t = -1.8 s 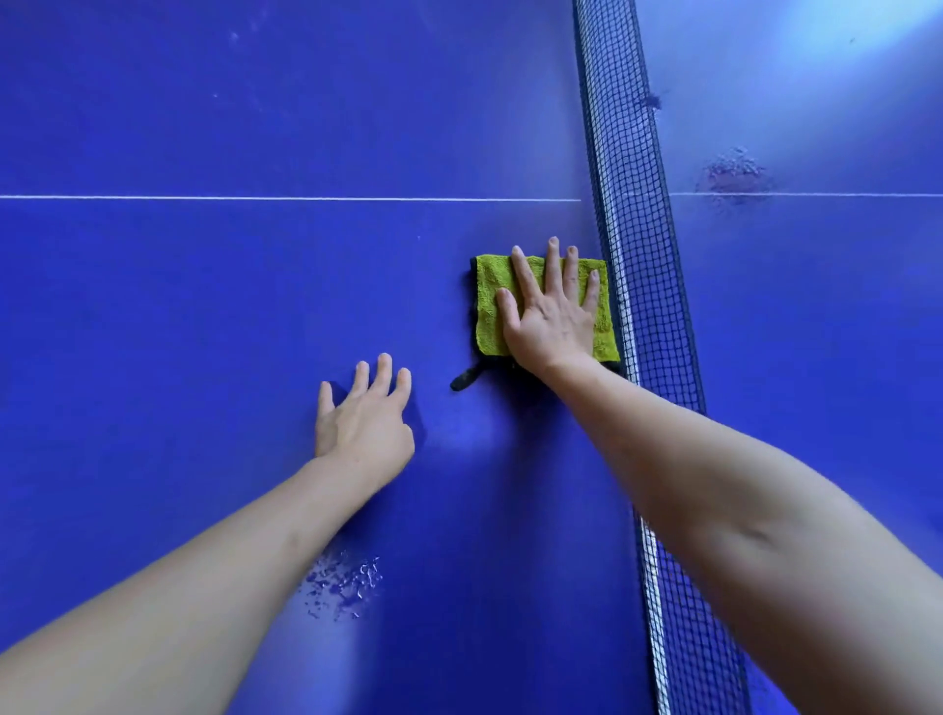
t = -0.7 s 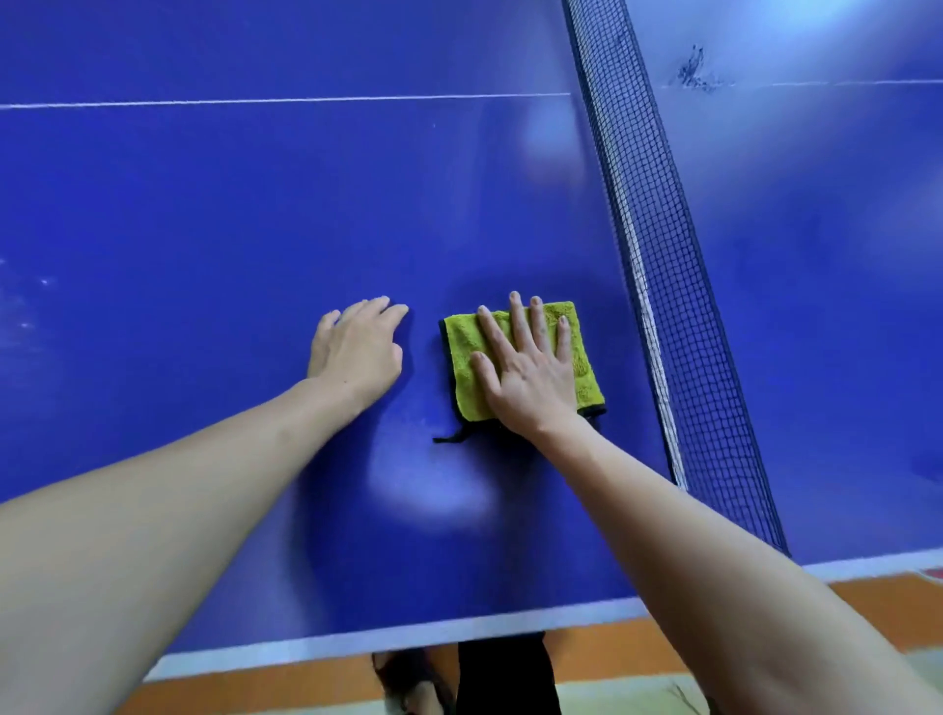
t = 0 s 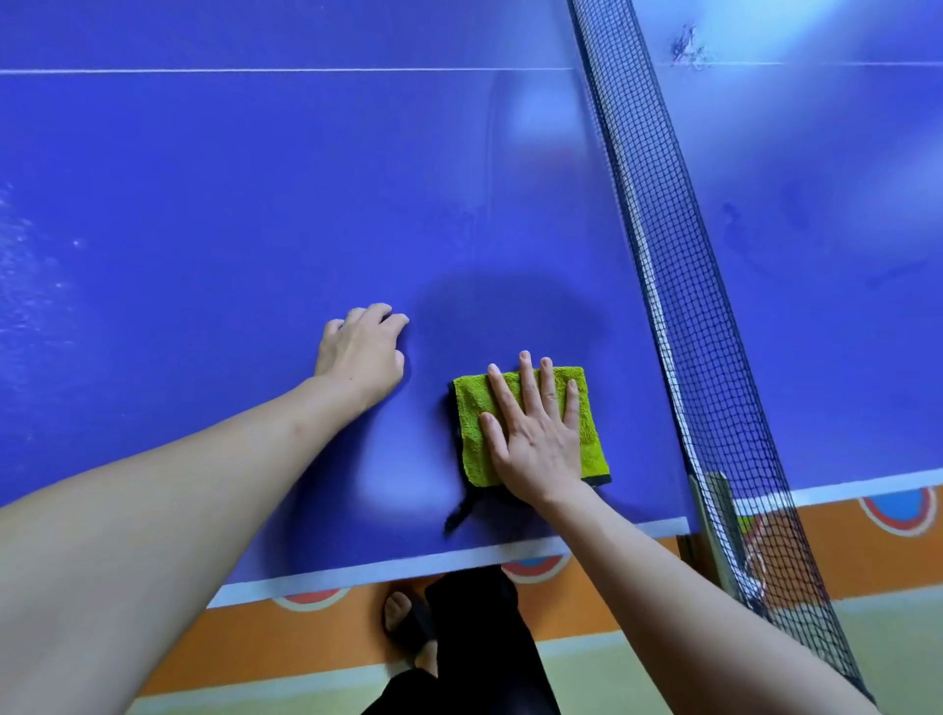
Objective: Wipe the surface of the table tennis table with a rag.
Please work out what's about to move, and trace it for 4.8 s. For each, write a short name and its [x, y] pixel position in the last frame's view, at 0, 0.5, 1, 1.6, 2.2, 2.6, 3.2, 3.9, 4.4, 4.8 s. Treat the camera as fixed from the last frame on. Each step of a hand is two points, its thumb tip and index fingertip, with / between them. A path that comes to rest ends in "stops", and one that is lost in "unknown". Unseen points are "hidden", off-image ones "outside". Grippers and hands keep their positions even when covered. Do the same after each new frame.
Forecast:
yellow-green rag with black trim: [528, 427] [484, 204] [449, 89] [439, 227] [408, 381] [390, 254] [354, 94] [318, 307] [298, 250] [266, 107]
left hand: [381, 347]/[397, 319] [356, 208]/[361, 169] [349, 200]/[361, 159] [334, 234]/[348, 203] [269, 355]/[289, 329] [254, 253]/[260, 214] [234, 210]/[253, 166] [185, 252]/[204, 207] [151, 220]/[160, 177] [133, 217]/[164, 173]
right hand: [488, 415]/[499, 369] [449, 191]/[457, 159] [416, 72]/[422, 47] [402, 218]/[417, 183] [368, 365]/[390, 321] [351, 234]/[372, 198] [316, 77]/[342, 44] [285, 299]/[314, 256] [263, 235]/[293, 197] [232, 90]/[258, 60]

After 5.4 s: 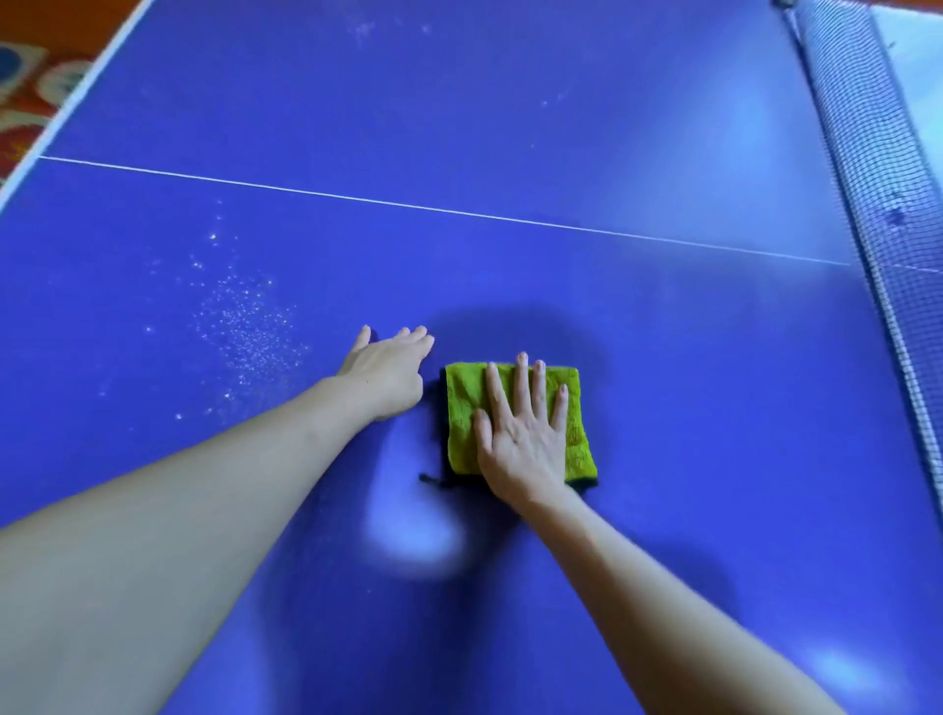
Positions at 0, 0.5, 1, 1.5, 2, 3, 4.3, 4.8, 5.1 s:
yellow-green rag with black trim: [517, 422] [508, 451] [500, 255] [500, 342] [575, 471] [565, 349] [811, 306] [834, 319] [839, 316]
left hand: [393, 372]/[427, 332] [383, 399]/[407, 356] [388, 390]/[417, 341] [390, 388]/[421, 347] [401, 393]/[415, 358] [426, 396]/[427, 342] [675, 343]/[678, 313] [637, 340]/[638, 310] [581, 350]/[582, 319]
right hand: [483, 415]/[497, 369] [477, 433]/[493, 387] [476, 244]/[485, 213] [469, 339]/[476, 297] [548, 466]/[563, 415] [526, 346]/[550, 309] [786, 296]/[785, 268] [785, 304]/[802, 280] [789, 305]/[810, 280]

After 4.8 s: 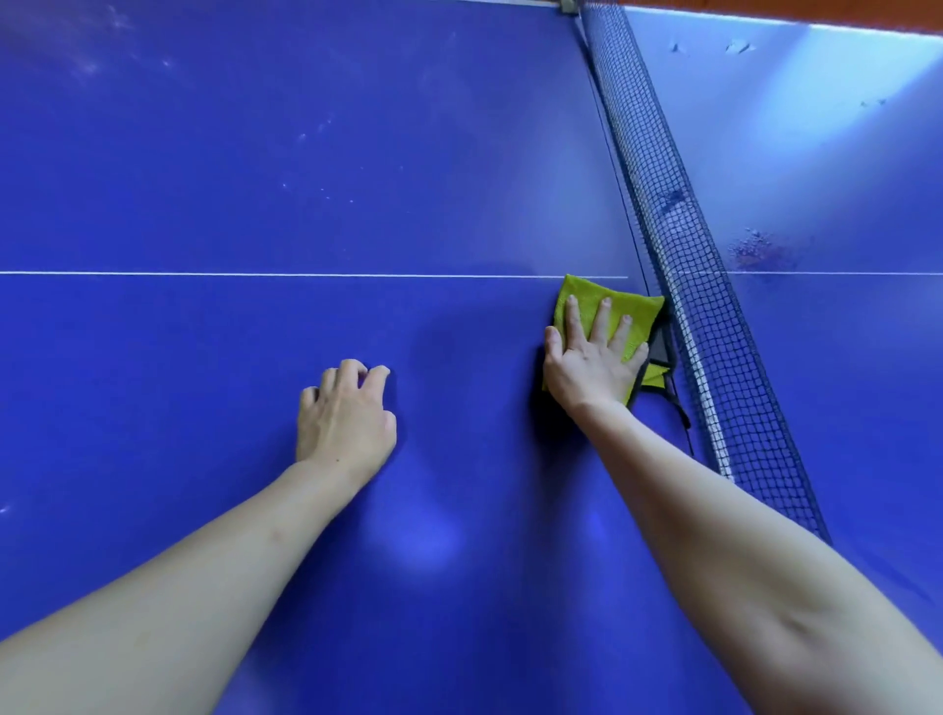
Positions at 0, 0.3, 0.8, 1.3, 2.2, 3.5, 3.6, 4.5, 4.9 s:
yellow-green rag with black trim: [606, 341] [607, 338] [606, 336] [401, 337] [492, 375] [344, 424] [294, 424] [598, 447] [639, 477]
left hand: [372, 405]/[378, 366] [307, 426]/[316, 386] [347, 425]/[356, 388] [188, 470]/[195, 428] [330, 471]/[345, 414] [143, 597]/[185, 506] [141, 592]/[184, 503] [383, 577]/[406, 507] [439, 605]/[453, 537]
right hand: [554, 332]/[574, 302] [556, 333]/[581, 302] [570, 328]/[574, 301] [359, 345]/[365, 303] [463, 393]/[455, 354] [290, 443]/[301, 395] [241, 448]/[246, 401] [575, 468]/[561, 425] [600, 484]/[599, 441]

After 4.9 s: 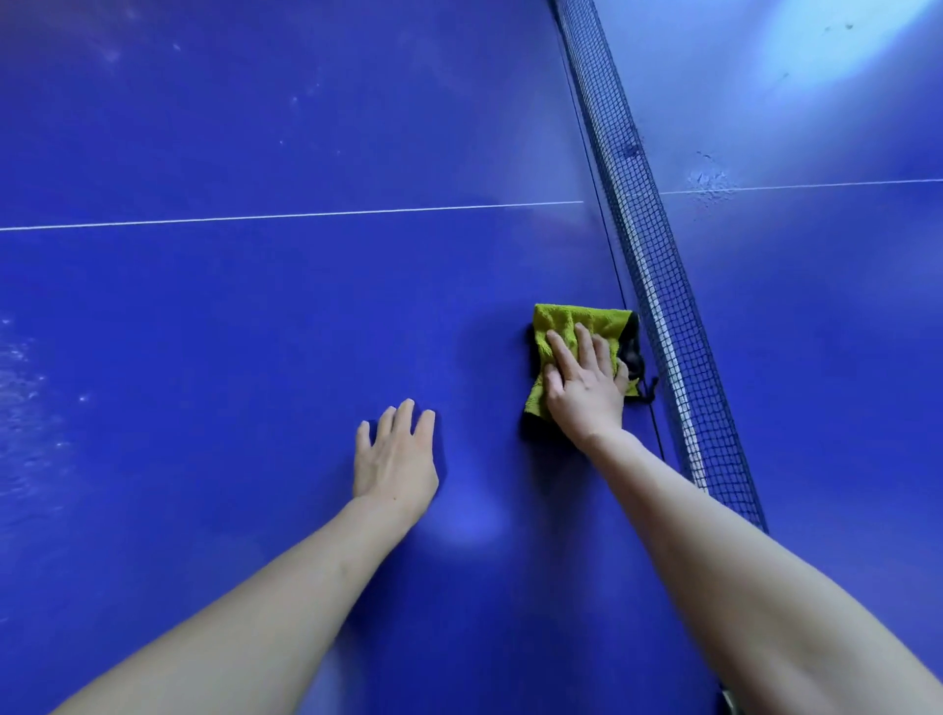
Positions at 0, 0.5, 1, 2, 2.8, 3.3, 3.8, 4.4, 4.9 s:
yellow-green rag with black trim: [584, 360] [413, 376] [231, 402] [608, 404] [397, 446] [268, 493] [521, 492] [610, 573] [612, 545]
left hand: [414, 451]/[425, 404] [233, 496]/[242, 444] [139, 516]/[168, 468] [464, 495]/[480, 442] [157, 583]/[179, 527] [137, 604]/[167, 549] [365, 595]/[384, 541] [448, 642]/[463, 588] outside/[447, 664]
right hand: [551, 367]/[551, 335] [374, 389]/[381, 352] [199, 434]/[195, 402] [580, 421]/[575, 386] [352, 446]/[378, 410] [249, 537]/[238, 494] [500, 523]/[489, 478] [565, 552]/[575, 497] [575, 537]/[580, 484]

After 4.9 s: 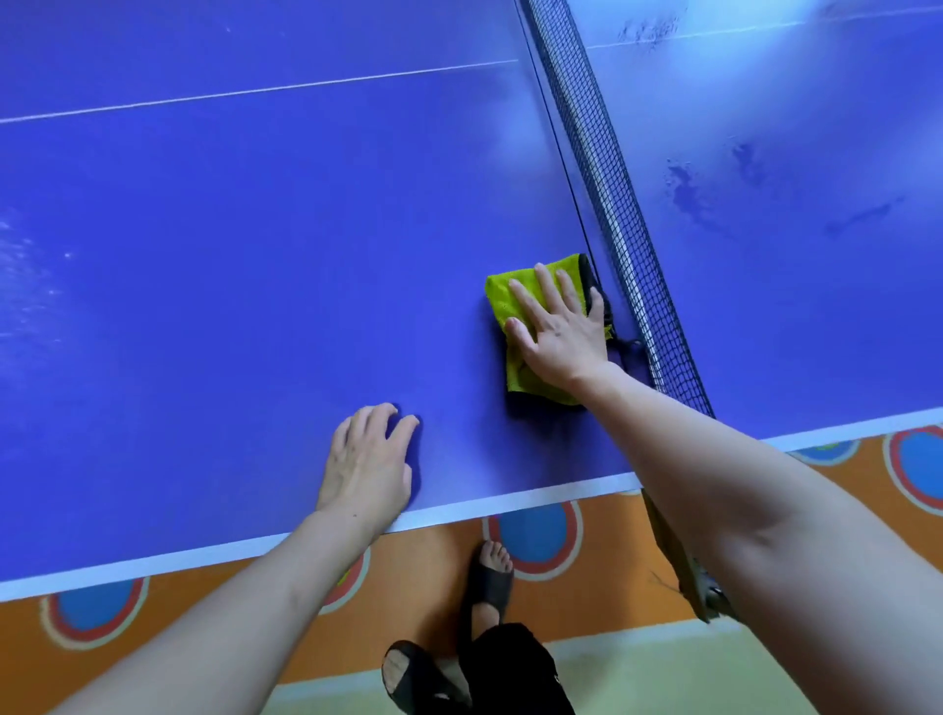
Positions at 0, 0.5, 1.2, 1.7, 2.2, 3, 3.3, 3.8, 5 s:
yellow-green rag with black trim: [547, 327] [562, 473] [496, 362] [461, 394] [427, 487] [332, 496] [297, 378] [251, 480] [182, 477]
left hand: [390, 463]/[406, 421] [385, 551]/[399, 507] [349, 511]/[353, 463] [328, 507]/[328, 450] [281, 518]/[287, 479] [157, 539]/[171, 494] [129, 554]/[140, 492] [62, 572]/[93, 525] [54, 608]/[91, 542]
right hand: [513, 319]/[517, 283] [527, 482]/[529, 435] [443, 345]/[458, 306] [406, 381]/[414, 338] [378, 491]/[382, 437] [279, 496]/[293, 444] [241, 359]/[261, 322] [194, 468]/[208, 419] [138, 496]/[118, 466]

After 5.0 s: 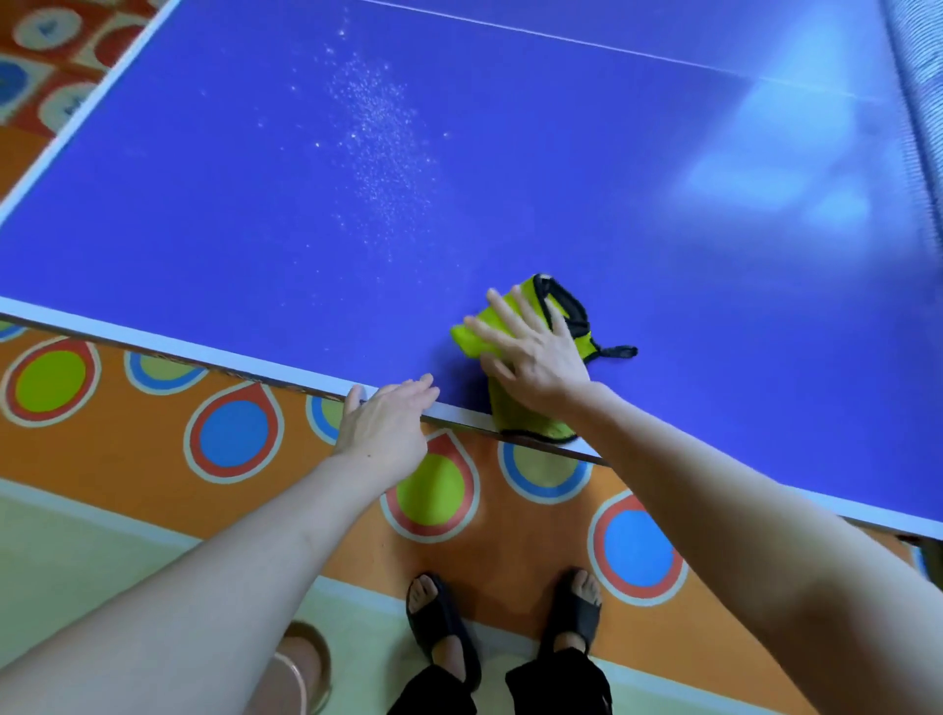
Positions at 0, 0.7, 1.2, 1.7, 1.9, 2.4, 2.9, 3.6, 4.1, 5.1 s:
yellow-green rag with black trim: [526, 355] [545, 367] [628, 397] [898, 453] [913, 414] [859, 313] [685, 228] [740, 263] [884, 318] [599, 291]
left hand: [407, 421]/[436, 378] [412, 430]/[439, 383] [476, 437]/[489, 396] [741, 454]/[756, 415] [764, 426]/[776, 390] [682, 346]/[691, 315] [547, 278]/[556, 249] [599, 289]/[604, 260] [722, 315]/[726, 286] [483, 336]/[486, 307]
right hand: [488, 356]/[469, 324] [493, 358]/[512, 314] [579, 402]/[581, 357] [851, 442]/[855, 400] [866, 397]/[873, 359] [814, 293]/[836, 262] [641, 215]/[661, 186] [704, 269]/[697, 236] [844, 291]/[857, 277] [570, 311]/[551, 275]

